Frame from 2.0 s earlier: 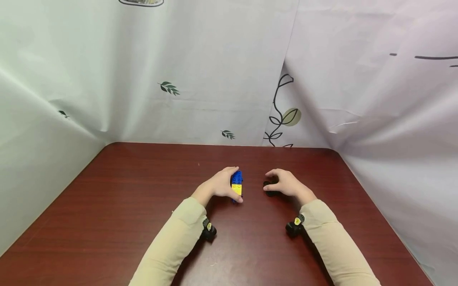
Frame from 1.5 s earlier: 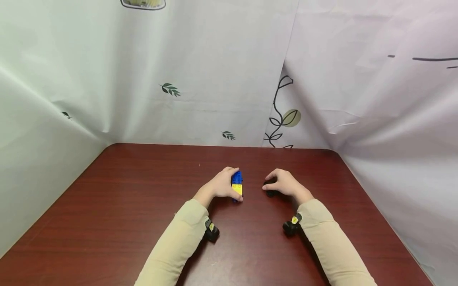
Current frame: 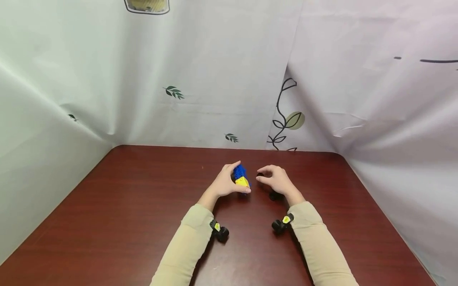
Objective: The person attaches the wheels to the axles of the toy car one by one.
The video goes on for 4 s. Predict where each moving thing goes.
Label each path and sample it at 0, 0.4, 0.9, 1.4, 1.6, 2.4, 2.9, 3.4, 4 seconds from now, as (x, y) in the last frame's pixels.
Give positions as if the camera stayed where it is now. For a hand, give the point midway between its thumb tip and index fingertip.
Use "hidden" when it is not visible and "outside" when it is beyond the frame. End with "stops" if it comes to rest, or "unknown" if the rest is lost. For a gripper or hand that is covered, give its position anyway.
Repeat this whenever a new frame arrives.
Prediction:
black toy wheel: (260, 176) (259, 172) (260, 170) (259, 169) (258, 169) (257, 168) (253, 169) stops

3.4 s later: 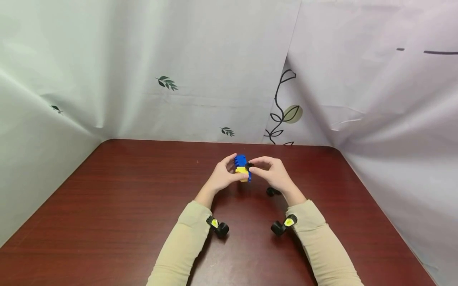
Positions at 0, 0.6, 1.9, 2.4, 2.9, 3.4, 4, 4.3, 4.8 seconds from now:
black toy wheel: (250, 166) (252, 167) (256, 171) (257, 171) (255, 172) (254, 173) (252, 173) (252, 176) (253, 179)
left hand: (238, 164) (242, 165) (246, 165) (247, 165) (245, 165) (245, 165) (242, 168) (243, 170) (243, 173)
right hand: (247, 166) (248, 165) (248, 160) (250, 160) (249, 159) (249, 160) (253, 166) (258, 169) (266, 177)

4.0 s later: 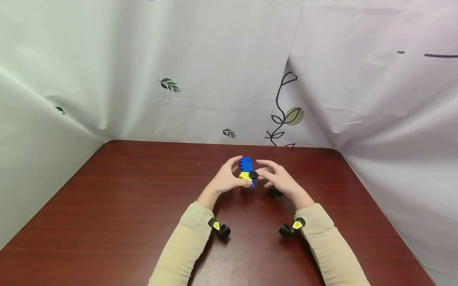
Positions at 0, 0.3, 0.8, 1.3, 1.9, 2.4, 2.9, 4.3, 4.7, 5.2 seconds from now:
black toy wheel: (253, 175) (254, 178) (254, 180) (254, 179) (255, 179) (255, 180) (255, 180) (256, 183) stops
black toy wheel: (271, 194) (271, 194) (271, 194) (271, 194) (272, 193) (271, 193) (271, 190) (272, 169) stops
right hand: (254, 167) (259, 170) (267, 178) (268, 187) (268, 192) (268, 195) (267, 192) (267, 169) stops

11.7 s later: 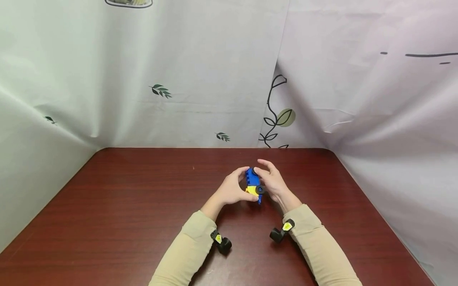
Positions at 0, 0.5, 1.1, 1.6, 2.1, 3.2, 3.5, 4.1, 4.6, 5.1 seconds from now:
blue and yellow toy car body: (253, 184) (252, 182) (253, 181) (252, 176) (248, 175) (244, 170) (243, 170) (244, 176) (246, 179) (247, 181)
black toy wheel: (255, 172) (255, 169) (258, 167) (256, 170) (253, 174) (246, 176) hidden hidden hidden hidden
left hand: (251, 183) (250, 180) (250, 179) (246, 170) (241, 168) (239, 167) (237, 167) (239, 172) (241, 176) (242, 178)
right hand: (254, 165) (255, 164) (252, 168) (253, 166) (249, 168) (242, 171) (245, 170) (255, 170) (265, 177) (267, 182)

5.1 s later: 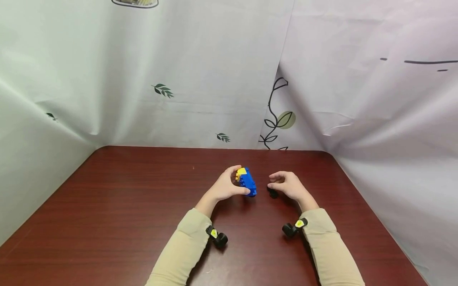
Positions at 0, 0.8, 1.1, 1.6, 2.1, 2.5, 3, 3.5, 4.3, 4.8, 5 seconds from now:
blue and yellow toy car body: (247, 181) (248, 182) (249, 184) (249, 184) (250, 184) (251, 184) (252, 184) (253, 184) (255, 184) stops
black toy wheel: (270, 187) (270, 186) (271, 186) (270, 179) (267, 172) (267, 169) (264, 169) (259, 169) (257, 170) (260, 172) (260, 172)
right hand: (267, 183) (265, 187) (265, 187) (264, 180) (262, 172) (262, 170) (261, 169) (258, 171) (256, 172) (259, 169) (258, 166)

